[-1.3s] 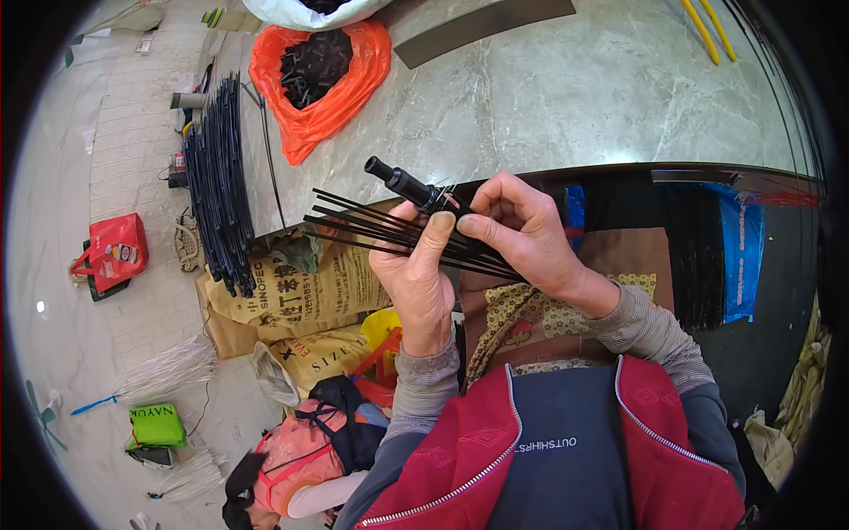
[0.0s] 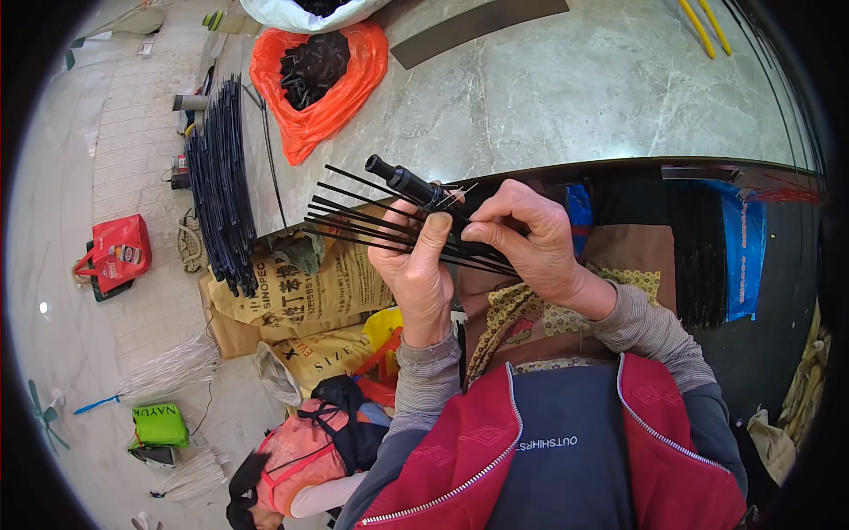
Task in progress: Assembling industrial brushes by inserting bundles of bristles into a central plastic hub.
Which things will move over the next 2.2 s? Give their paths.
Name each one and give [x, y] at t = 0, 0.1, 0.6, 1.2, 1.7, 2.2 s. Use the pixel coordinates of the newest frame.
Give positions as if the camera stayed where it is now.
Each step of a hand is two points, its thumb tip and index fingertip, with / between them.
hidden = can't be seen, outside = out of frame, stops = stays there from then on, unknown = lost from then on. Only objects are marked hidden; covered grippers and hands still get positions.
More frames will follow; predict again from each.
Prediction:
left hand: [446, 214]/[429, 190] [447, 216]/[431, 191] [457, 215]/[442, 186] [448, 224]/[433, 199] [453, 228]/[436, 201] [457, 227]/[439, 201]
right hand: [471, 231]/[480, 224] [470, 233]/[481, 223] [473, 224]/[491, 210] [471, 243]/[485, 231] [480, 227]/[480, 196] [483, 232]/[488, 218]

